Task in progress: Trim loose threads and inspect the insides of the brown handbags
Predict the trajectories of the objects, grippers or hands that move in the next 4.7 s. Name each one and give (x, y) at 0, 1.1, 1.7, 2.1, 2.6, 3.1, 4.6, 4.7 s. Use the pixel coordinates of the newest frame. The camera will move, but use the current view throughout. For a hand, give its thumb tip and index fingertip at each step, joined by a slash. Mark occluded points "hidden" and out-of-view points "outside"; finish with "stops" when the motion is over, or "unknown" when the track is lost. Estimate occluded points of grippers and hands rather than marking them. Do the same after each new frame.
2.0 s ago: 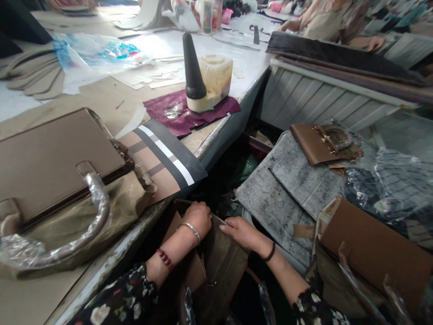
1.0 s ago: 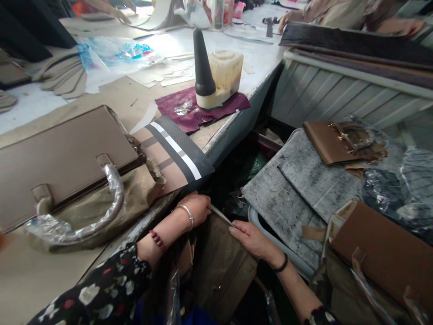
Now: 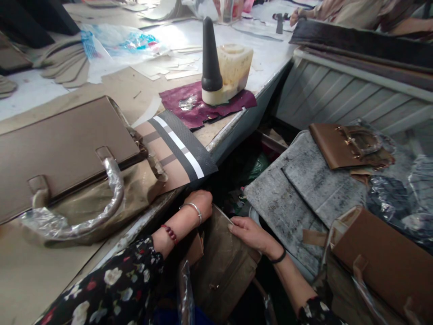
brown handbag with olive lining: (215, 262) (214, 267) (215, 271) (215, 269) (214, 266) (218, 275) (234, 270) (233, 265)
left hand: (208, 208)/(203, 209) (201, 212)/(199, 213) (204, 209)/(200, 209) (202, 209)/(199, 208) (201, 207)/(198, 210) (194, 272)/(202, 212) (189, 231)/(198, 218) (196, 224)/(203, 213)
right hand: (224, 229)/(226, 239) (215, 218)/(221, 227) (216, 223)/(208, 218) (213, 220)/(211, 224) (208, 214)/(214, 221) (225, 219)/(227, 230) (268, 229)/(274, 246) (274, 229)/(280, 245)

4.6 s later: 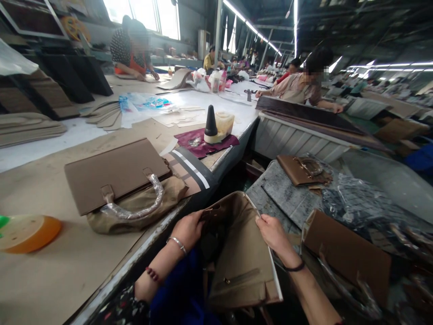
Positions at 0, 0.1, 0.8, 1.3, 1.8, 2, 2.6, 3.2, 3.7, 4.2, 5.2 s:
brown handbag with olive lining: (233, 251) (232, 246) (227, 292) (220, 259) (216, 268) (216, 258) (208, 255) (209, 243) (211, 236) (211, 237) (208, 238)
left hand: (200, 225)/(205, 218) (206, 218)/(209, 213) (201, 265)/(206, 266) (200, 245)/(203, 246) (207, 237)/(213, 234) (212, 232)/(213, 233) (207, 231)/(203, 239) (211, 220)/(212, 222) (211, 218)/(210, 220) (211, 217)/(210, 219) (218, 223)/(218, 225)
right hand: (252, 221)/(257, 231) (256, 219)/(260, 228) (254, 312)/(261, 321) (243, 249)/(239, 245) (223, 264)/(227, 261) (226, 243)/(228, 240) (218, 241)/(217, 242) (219, 223)/(220, 230) (220, 218)/(220, 221) (220, 218)/(222, 217) (216, 219)/(214, 221)

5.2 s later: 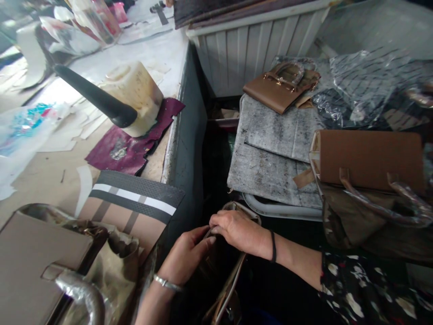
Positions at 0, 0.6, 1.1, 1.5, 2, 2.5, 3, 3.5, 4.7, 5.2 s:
brown handbag with olive lining: (213, 273) (218, 287) (217, 281) (217, 281) (213, 300) (210, 293) (208, 292) (207, 295) (239, 313) outside
left hand: (214, 245)/(217, 236) (208, 252)/(214, 241) (207, 251)/(212, 241) (207, 252)/(213, 243) (203, 241)/(213, 229) (202, 248)/(208, 233) (200, 247)/(207, 233) (198, 249)/(203, 234) (176, 303)/(190, 279) (172, 322)/(190, 296)
right hand: (210, 233)/(210, 235) (216, 226)/(217, 228) (211, 224)/(206, 217) (209, 224)/(208, 224) (212, 235)/(210, 228) (212, 227)/(213, 223) (209, 225)/(206, 221) (202, 227)/(203, 227) (247, 258)/(232, 262) (204, 274)/(186, 254)

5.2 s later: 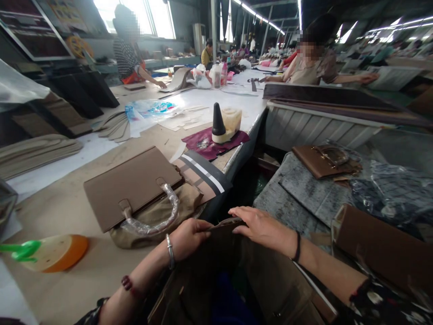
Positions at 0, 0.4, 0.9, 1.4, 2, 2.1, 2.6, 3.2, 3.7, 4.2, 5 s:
brown handbag with olive lining: (233, 269) (228, 276) (227, 283) (230, 286) (237, 286) (237, 285) (239, 283) (238, 279) (237, 280) (242, 282) (246, 276)
left hand: (212, 240)/(218, 241) (208, 239)/(215, 239) (209, 241)/(213, 243) (213, 245)/(220, 242) (224, 241)/(223, 239) (225, 242)/(223, 239) (223, 235)/(225, 237) (217, 232)/(221, 231) (218, 232)/(221, 230) (226, 236)/(230, 239) (236, 239)/(235, 246)
right hand: (232, 235)/(224, 218) (216, 233)/(213, 226) (219, 231)/(222, 232) (222, 230)/(226, 231) (227, 232)/(232, 235) (228, 233)/(232, 235) (231, 234)/(234, 225) (235, 232)/(231, 229) (235, 232)/(231, 231) (237, 235)/(234, 234) (239, 238)/(239, 234)

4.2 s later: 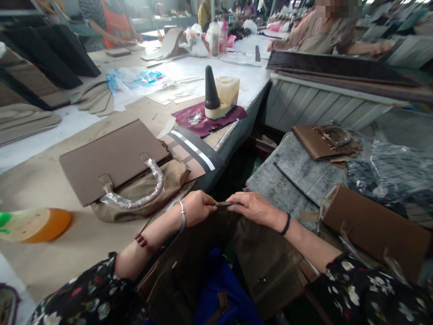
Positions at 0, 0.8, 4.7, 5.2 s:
brown handbag with olive lining: (227, 253) (231, 248) (319, 241) (288, 237)
left hand: (214, 212)/(218, 215) (223, 215)/(222, 221) (234, 236)/(231, 213) (232, 234)/(238, 235)

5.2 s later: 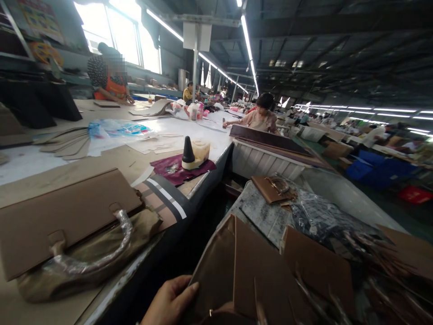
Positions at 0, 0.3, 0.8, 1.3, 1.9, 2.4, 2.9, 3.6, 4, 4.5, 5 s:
brown handbag with olive lining: (247, 280) (227, 291) (225, 288) (226, 297) (225, 312) (222, 312) (220, 304) (221, 291) (232, 282) (227, 289) (208, 295)
left hand: (199, 286)/(206, 289) (198, 279)/(199, 280) (202, 278)/(207, 270) (189, 247)/(199, 244) (205, 270)/(216, 268) (221, 271)/(232, 267) (231, 274)/(235, 275) (205, 272)/(209, 272) (214, 250)/(206, 260) (244, 239)/(251, 235) (227, 253)/(225, 248)

